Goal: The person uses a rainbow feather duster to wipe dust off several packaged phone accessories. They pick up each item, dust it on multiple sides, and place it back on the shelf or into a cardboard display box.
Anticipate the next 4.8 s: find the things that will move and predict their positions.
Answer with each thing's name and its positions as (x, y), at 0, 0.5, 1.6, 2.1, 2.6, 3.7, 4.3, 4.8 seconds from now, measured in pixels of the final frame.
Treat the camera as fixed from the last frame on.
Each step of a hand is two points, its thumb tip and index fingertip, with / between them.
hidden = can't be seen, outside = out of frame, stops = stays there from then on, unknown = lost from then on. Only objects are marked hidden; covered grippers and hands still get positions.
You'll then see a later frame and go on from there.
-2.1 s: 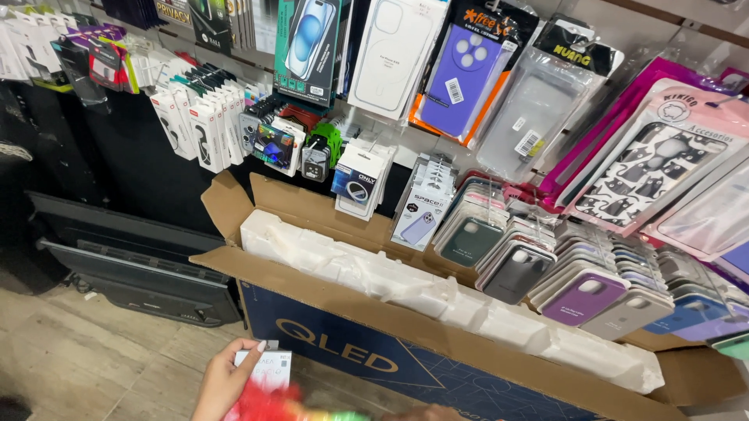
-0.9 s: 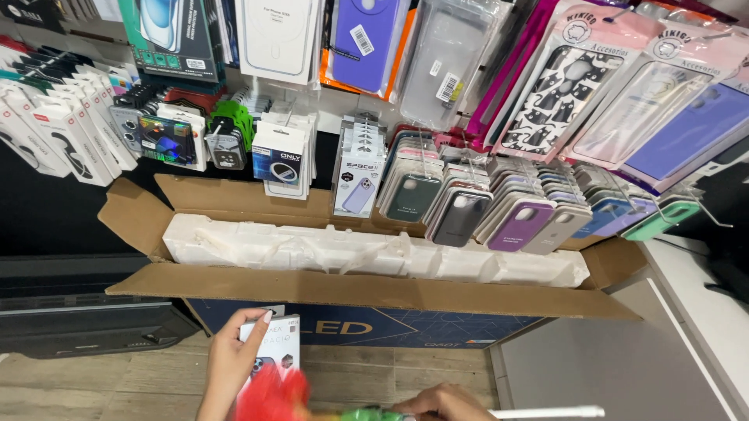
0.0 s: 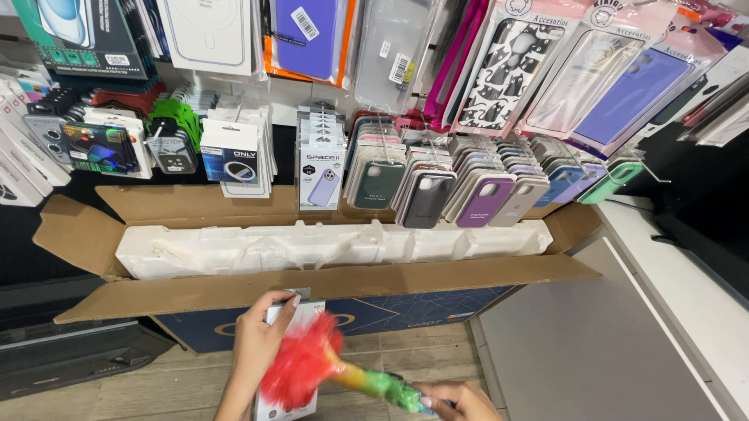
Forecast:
rainbow feather duster: (360, 379) (367, 354) (358, 366) (376, 343) (379, 348) (408, 389) (503, 270) (521, 43)
white phone case box: (289, 360) (289, 366) (272, 355) (282, 342) (295, 315) (378, 230) (399, 190) (353, 236)
left hand: (295, 303)/(295, 297) (297, 305)/(297, 301) (304, 330)/(291, 289) (300, 335)/(289, 292) (310, 321)/(295, 279) (392, 218)/(383, 198) (419, 163)/(408, 150) (356, 202)/(342, 197)
right hand: (418, 401)/(403, 393) (430, 386)/(416, 369) (431, 379)/(413, 364) (431, 379)/(415, 364) (435, 380)/(422, 364) (449, 415)/(436, 404) (524, 304)/(528, 292) (513, 110)/(524, 91)

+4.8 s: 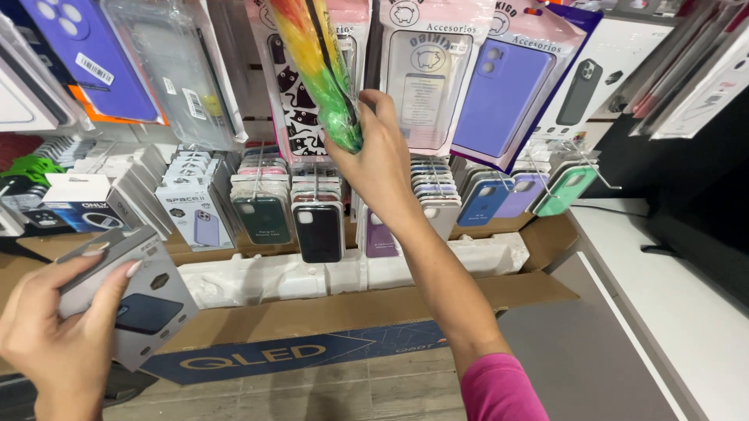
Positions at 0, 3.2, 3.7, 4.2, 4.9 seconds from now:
rainbow feather duster: (314, 58) hidden hidden outside outside
white phone case box: (131, 298) (327, 79) (295, 152) hidden hidden
left hand: (127, 260)/(92, 259) (362, 133)/(330, 88) (145, 342)/(143, 321) outside outside

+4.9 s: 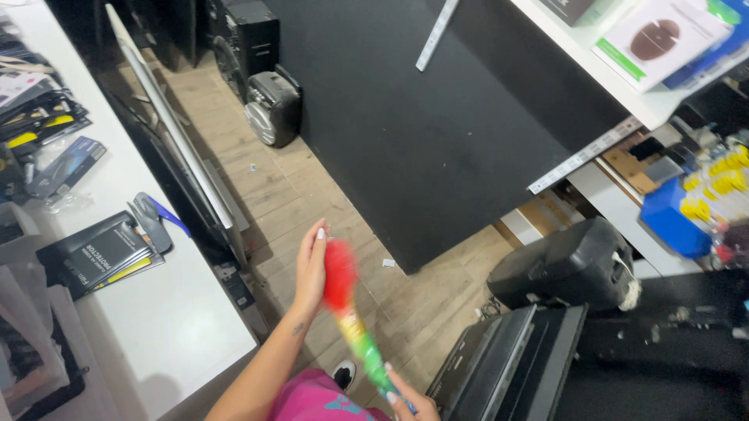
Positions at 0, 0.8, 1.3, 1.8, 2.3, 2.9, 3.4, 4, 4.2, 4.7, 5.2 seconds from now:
rainbow feather duster: (356, 333) (298, 174) (228, 149) (222, 123) (232, 95) (220, 107) (194, 118) (167, 141) (163, 142) (121, 129) (117, 126)
black screen protector package: (108, 251) (108, 251) (108, 251) (108, 251) (108, 251) (108, 251) (108, 251) (96, 260) (97, 254) (115, 214) (114, 174)
left hand: (322, 237)/(325, 224) (217, 172)/(215, 168) (149, 145)/(138, 149) (142, 121)/(145, 126) (185, 134)/(185, 130) (190, 163)/(191, 179) (100, 215)/(95, 262) (105, 238)/(101, 285) (108, 237)/(114, 270) (131, 191)/(122, 208) (162, 149)/(110, 150)
right hand: (400, 393)/(399, 369) (350, 204)/(338, 189) (286, 161)/(267, 153) (265, 100)/(246, 106) (257, 64)/(243, 74) (242, 73)/(227, 86) (221, 82)/(206, 94) (197, 104)/(181, 116) (196, 105)/(178, 117) (170, 100)/(159, 109) (163, 93)/(143, 100)

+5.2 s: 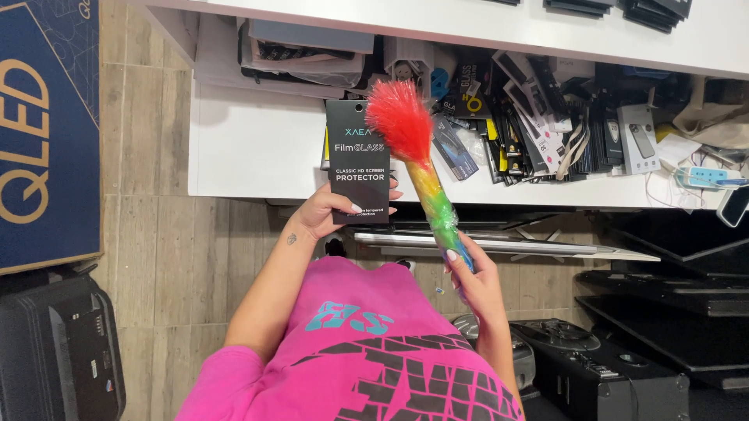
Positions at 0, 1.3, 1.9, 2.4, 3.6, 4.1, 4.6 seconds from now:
rainbow feather duster: (431, 193) (417, 212) (425, 208) (426, 213) (430, 224) (426, 240) (438, 220)
black screen protector package: (358, 161) (372, 173) (366, 176) (366, 175) (353, 158) (366, 155) (376, 163)
left hand: (361, 216)/(381, 170) (331, 162)/(383, 180) (325, 162)/(385, 186) (315, 159)/(383, 175) (316, 149)/(385, 165) (330, 149)/(389, 176) (336, 154)/(399, 191)
right hand: (451, 253)/(453, 231) (497, 260)/(473, 237) (505, 262)/(482, 237) (518, 273)/(493, 238) (511, 290)/(483, 255) (529, 307)/(486, 268) (534, 287)/(493, 251)

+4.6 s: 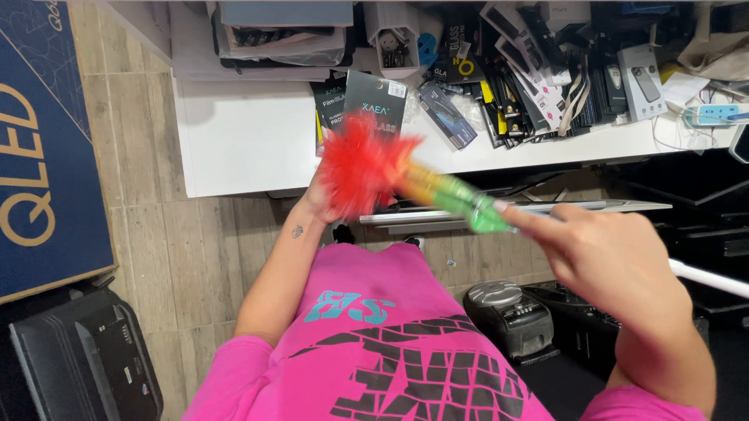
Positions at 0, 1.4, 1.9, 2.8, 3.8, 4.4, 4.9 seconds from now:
rainbow feather duster: (439, 189) (480, 134) (484, 151) (490, 167) (525, 120) (455, 200) (440, 168)
black screen protector package: (369, 138) (370, 157) (368, 156) (365, 157) (366, 154) (374, 154) (376, 157)
left hand: (326, 133)/(396, 165) (325, 139)/(396, 159) (324, 137)/(395, 161) (321, 141)/(391, 164) (320, 138)/(392, 164) (341, 150)/(392, 160) (334, 144)/(399, 163)
right hand: (545, 245)/(498, 214) (569, 230)/(524, 188) (585, 241)/(536, 202) (612, 243)/(564, 207) (632, 225)/(584, 174) (596, 237)/(539, 199) (583, 222)/(523, 181)

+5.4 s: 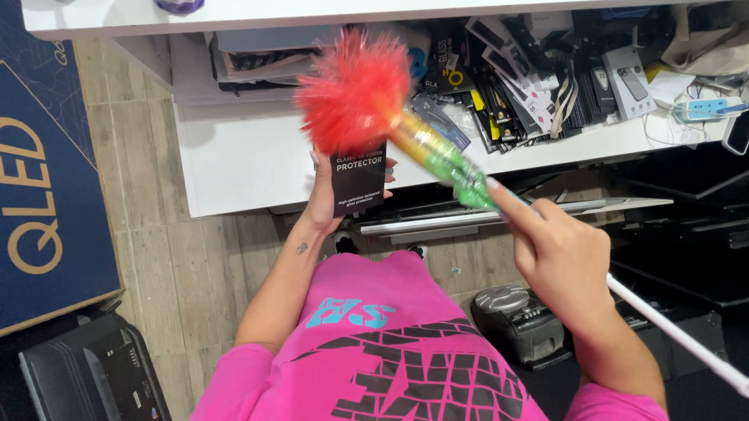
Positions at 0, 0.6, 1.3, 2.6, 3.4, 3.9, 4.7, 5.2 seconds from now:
rainbow feather duster: (426, 145) (405, 193) (424, 186) (420, 189) (422, 161) (424, 125) (478, 113) (438, 184)
black screen protector package: (358, 152) (314, 113) (299, 106) (345, 120) (366, 148) (391, 166) (383, 153) (388, 155)
left hand: (322, 157)/(375, 151) (284, 128)/(341, 116) (269, 129)/(322, 105) (304, 137)/(364, 121) (335, 140)/(388, 143) (398, 174)/(404, 167) (357, 161)/(400, 157) (356, 160)/(401, 160)
right hand: (513, 226)/(486, 190) (487, 245)/(459, 221) (487, 258)/(463, 234) (503, 238)/(478, 213) (502, 216)/(483, 193) (423, 221)/(456, 171) (492, 201)/(493, 173) (539, 218)/(509, 194)

